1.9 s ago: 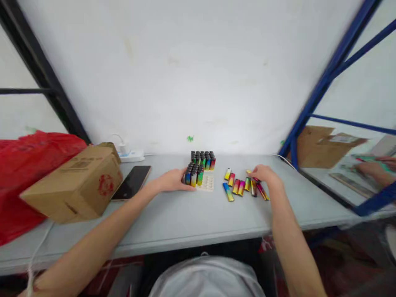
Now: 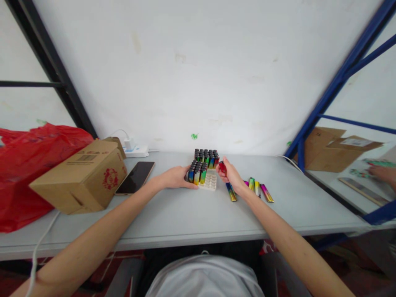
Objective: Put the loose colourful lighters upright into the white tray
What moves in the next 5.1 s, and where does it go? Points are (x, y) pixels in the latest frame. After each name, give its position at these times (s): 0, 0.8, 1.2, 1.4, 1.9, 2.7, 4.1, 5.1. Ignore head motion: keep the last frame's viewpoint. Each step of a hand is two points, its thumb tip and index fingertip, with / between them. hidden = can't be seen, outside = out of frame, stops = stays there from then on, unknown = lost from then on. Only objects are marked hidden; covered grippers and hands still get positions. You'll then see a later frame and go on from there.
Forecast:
red and gold lighter: (222, 167) (203, 176) stops
magenta and gold lighter: (267, 193) (267, 193) (267, 193) (266, 190) (264, 185) (262, 178) (225, 165) (213, 169)
green and gold lighter: (251, 184) (251, 184) (251, 184) (251, 184) (251, 184) (244, 178) stops
magenta and gold lighter: (245, 187) (245, 187) (245, 187) (245, 187) (244, 188) (236, 186) stops
right hand: (221, 156)/(218, 172) (202, 177)/(209, 183) (207, 172)/(213, 182) (226, 162)/(227, 170) (248, 189)/(249, 178) (259, 178)/(257, 176) (218, 161)/(225, 172) (212, 166)/(213, 172)

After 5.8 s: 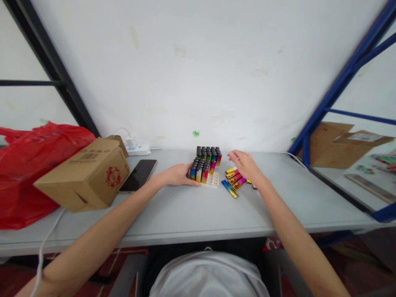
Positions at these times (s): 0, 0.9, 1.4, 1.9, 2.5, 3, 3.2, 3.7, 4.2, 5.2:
red and gold lighter: (235, 179) (235, 179) (235, 179) (235, 179) (234, 179) (235, 179) (233, 177) (241, 157) (230, 163) (216, 172)
right hand: (229, 154)/(227, 159) (246, 168)/(249, 168) (239, 169)/(238, 167) (239, 174)/(236, 172) (242, 180)/(236, 171) (241, 180)/(237, 176) (239, 178)/(238, 175) (241, 148)/(237, 146) unknown

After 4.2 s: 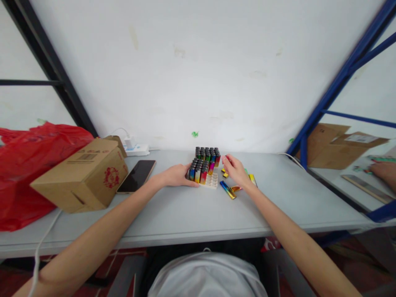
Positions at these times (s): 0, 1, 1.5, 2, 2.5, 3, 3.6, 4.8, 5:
red and gold lighter: (231, 162) (215, 172) (211, 169) (211, 170) (211, 170) (211, 170) (211, 170) hidden hidden
silver and gold lighter: (253, 180) (253, 180) (253, 180) (254, 182) (257, 167) (230, 156) (228, 165) (216, 174) (213, 172)

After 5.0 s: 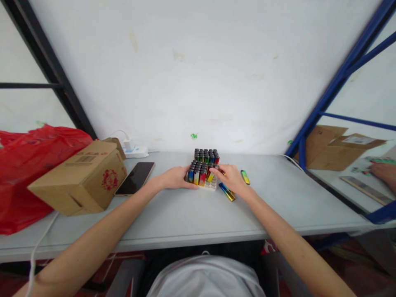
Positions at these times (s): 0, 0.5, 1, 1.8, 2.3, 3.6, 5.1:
green and gold lighter: (245, 177) (245, 177) (244, 176) (236, 160) (234, 163) (214, 176) (209, 176)
magenta and gold lighter: (238, 189) (238, 189) (238, 189) (238, 189) (238, 189) hidden (239, 159)
right hand: (210, 169)/(219, 178) (207, 175)/(213, 179) (241, 162)/(242, 159) (231, 160)/(231, 159) (227, 160)/(234, 170) (211, 172)/(222, 179) (240, 152)/(237, 154)

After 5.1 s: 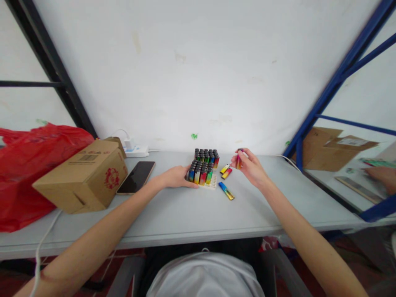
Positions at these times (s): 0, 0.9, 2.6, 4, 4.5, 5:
magenta and gold lighter: (239, 159) (222, 169) (208, 179) stops
silver and gold lighter: (225, 168) hidden hidden hidden (224, 165) (217, 170)
red and gold lighter: (227, 173) hidden hidden (229, 182) (229, 182) hidden
right hand: (239, 152)/(237, 154) (215, 165)/(217, 172) unknown

